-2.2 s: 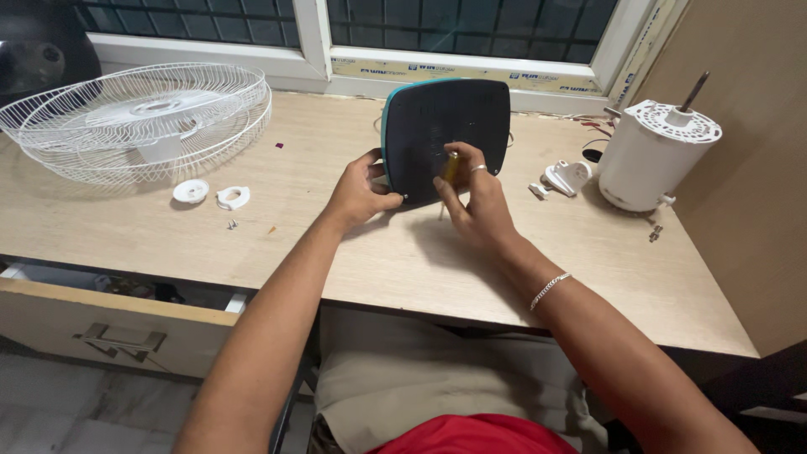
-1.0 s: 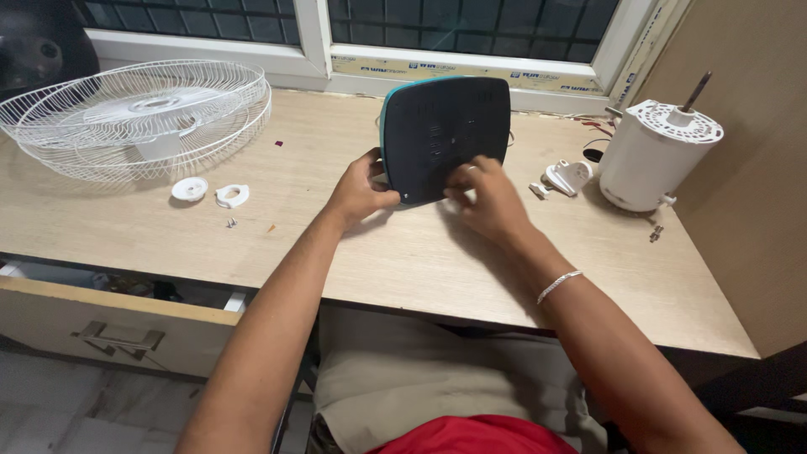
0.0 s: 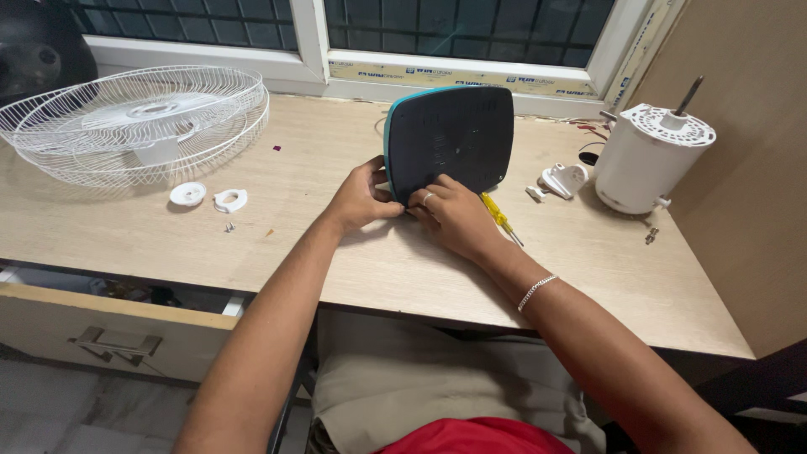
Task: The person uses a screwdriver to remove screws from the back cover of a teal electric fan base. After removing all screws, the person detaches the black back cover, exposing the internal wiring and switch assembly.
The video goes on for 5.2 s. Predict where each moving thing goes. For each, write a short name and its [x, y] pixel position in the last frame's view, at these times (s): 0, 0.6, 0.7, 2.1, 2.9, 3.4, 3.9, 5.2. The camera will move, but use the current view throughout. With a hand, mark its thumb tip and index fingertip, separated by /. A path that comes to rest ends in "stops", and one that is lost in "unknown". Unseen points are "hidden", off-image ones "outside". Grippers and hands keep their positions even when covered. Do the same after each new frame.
small silver screw: [406, 208] [402, 194] [403, 192] [408, 193] [428, 188] stops
left hand: [400, 206]/[403, 165] [397, 197]/[381, 144] [399, 194]/[375, 137] [409, 195]/[405, 188] [428, 187]/[420, 185] [427, 192]/[426, 198] [423, 201]/[426, 192] [420, 195]/[420, 197]
right hand: [415, 214]/[413, 206] [433, 202]/[431, 191] [435, 202]/[433, 195] [437, 205]/[434, 201] [429, 197]/[432, 185] [426, 199]/[429, 194] [431, 197]/[434, 195] [430, 195]/[426, 191]

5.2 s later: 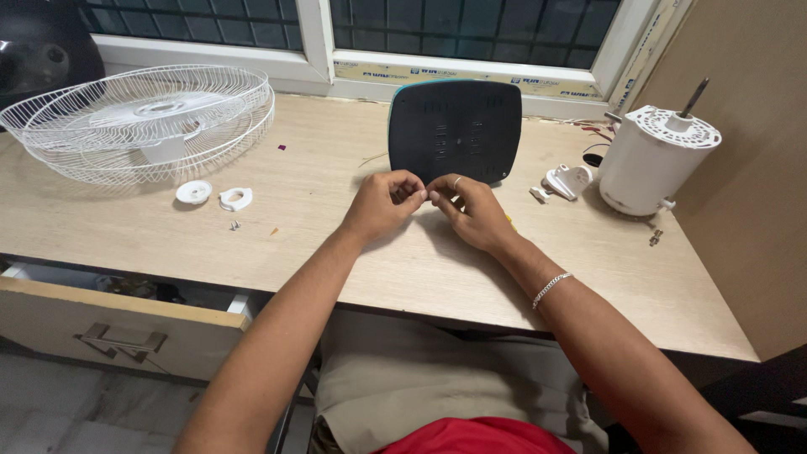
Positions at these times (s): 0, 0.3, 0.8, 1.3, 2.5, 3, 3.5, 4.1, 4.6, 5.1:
teal fan base with black cover: [455, 134] [455, 134] [455, 134] [455, 134] [455, 134] [455, 134] [450, 137] [436, 123] [426, 123] [415, 122]
small silver screw: [426, 192] [425, 192] [378, 218] [239, 221] [225, 218] [237, 225] stops
left hand: [423, 195]/[423, 198] [424, 192]/[421, 195] [376, 217]/[373, 214] [241, 222]/[235, 218] [217, 216]/[210, 213] [391, 189]/[356, 168] [415, 199]/[390, 160] [389, 153]/[373, 130] [417, 182]/[385, 139] [416, 196]/[408, 167]
right hand: [433, 195]/[429, 192] [430, 196]/[428, 192] [388, 227]/[383, 220] [292, 229]/[281, 219] [269, 241]/[263, 232] [392, 249]/[368, 245] [516, 166]/[519, 154] [494, 179]/[496, 157] [468, 192]/[483, 166] [456, 211]/[467, 173]

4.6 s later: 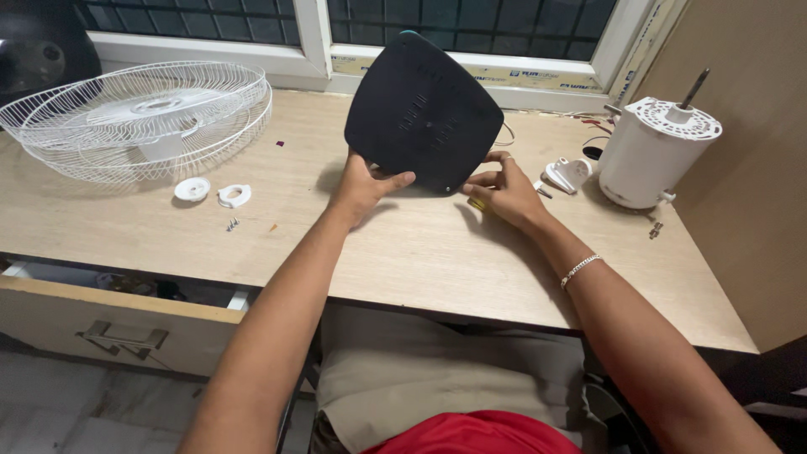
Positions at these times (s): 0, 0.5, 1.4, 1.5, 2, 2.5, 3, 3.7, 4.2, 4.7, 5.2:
teal fan base with black cover: [424, 116] [412, 115] stops
yellow screwdriver: [479, 204] [481, 204] [484, 202] [486, 209] [483, 173] [487, 139] [478, 156] [497, 140] [498, 147] stops
left hand: [415, 177]/[382, 133] [414, 191]/[406, 162] stops
right hand: [467, 186]/[482, 160] [454, 205]/[465, 167] [461, 190]/[469, 186] [461, 182]/[471, 183] [491, 147]/[495, 155] [499, 140]/[516, 144] [484, 162]/[486, 158] [500, 145]/[504, 149] stops

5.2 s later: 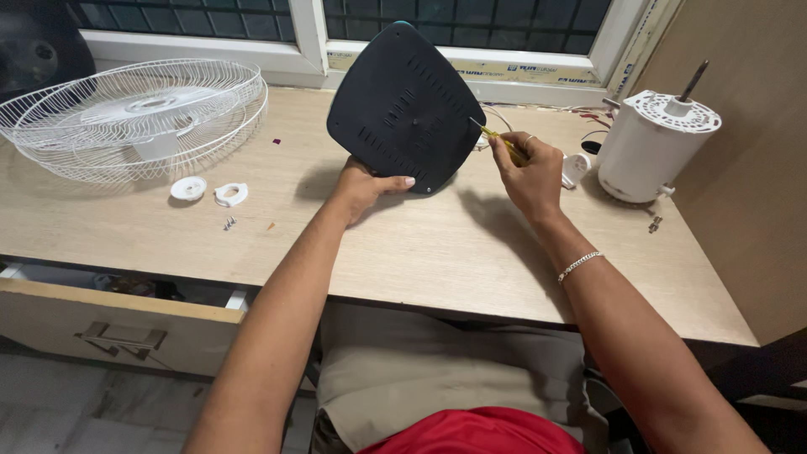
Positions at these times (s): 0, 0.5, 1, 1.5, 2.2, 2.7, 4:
teal fan base with black cover: [405, 108] [404, 109] [390, 101] stops
yellow screwdriver: [497, 140] [495, 141] [452, 173] [439, 191] [440, 190] [443, 190] [438, 194]
left hand: [412, 185]/[403, 162] [410, 184]/[402, 161] [400, 168]/[380, 139] [402, 170]/[388, 148] [406, 172]/[389, 151] [403, 169]/[390, 147] [409, 178]/[391, 151]
right hand: [495, 140]/[498, 138] [493, 143]/[497, 142] [460, 177]/[456, 174] [442, 190]/[444, 194] [444, 190]/[446, 189] [433, 193]/[437, 188] [425, 195]/[442, 200]

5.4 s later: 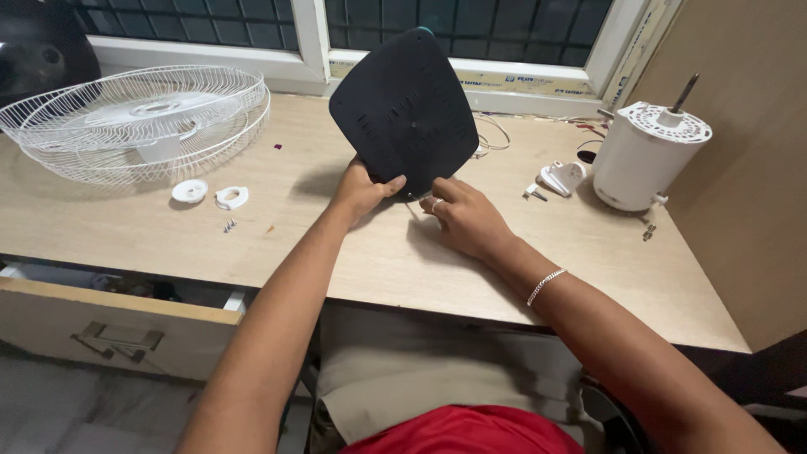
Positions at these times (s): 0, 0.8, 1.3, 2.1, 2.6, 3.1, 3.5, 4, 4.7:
teal fan base with black cover: [403, 116] [409, 115] [407, 115] [413, 116] [414, 116] [421, 117] [421, 115] [423, 115] [436, 140]
yellow screwdriver: [429, 202] [425, 202] [426, 201] [430, 200] [429, 203] [434, 200] [431, 202] [436, 197] [476, 248]
left hand: [405, 178]/[392, 151] [405, 180]/[394, 155] [406, 179]/[392, 151] [406, 180]/[389, 150] [406, 179]/[387, 149] [406, 179]/[389, 150] [407, 177]/[388, 150] [408, 179]/[389, 155] [413, 229]/[398, 197]
right hand: [434, 214]/[424, 206] [421, 203]/[438, 208] [420, 213]/[426, 208] [419, 208]/[421, 189] [428, 215]/[416, 190] [423, 206]/[435, 201] [434, 212]/[425, 203] [435, 202]/[428, 184] [473, 250]/[472, 249]

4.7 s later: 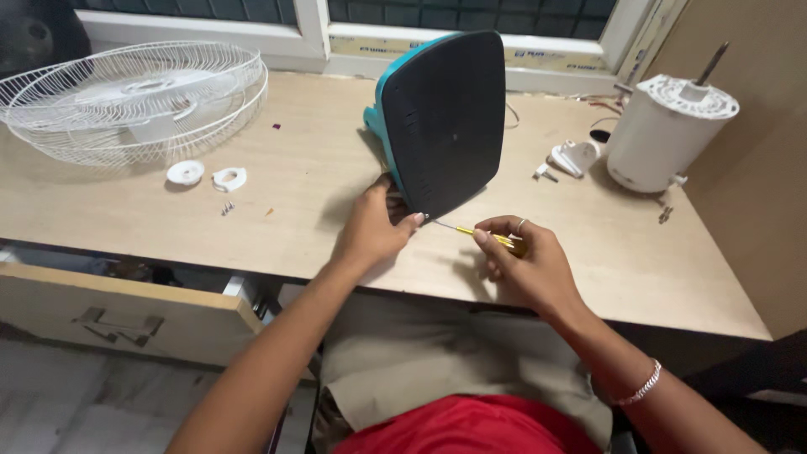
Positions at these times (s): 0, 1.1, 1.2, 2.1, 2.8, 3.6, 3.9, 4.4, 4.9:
teal fan base with black cover: [440, 122] [442, 128] [443, 128] [449, 134] stops
yellow screwdriver: [482, 235] [471, 245] stops
left hand: [417, 216]/[400, 182] [427, 228]/[401, 183] [429, 230]/[400, 183] [425, 235]/[402, 185] stops
right hand: [478, 238]/[478, 236] [468, 252]/[473, 239] [468, 254]/[474, 240] [462, 257]/[468, 237] stops

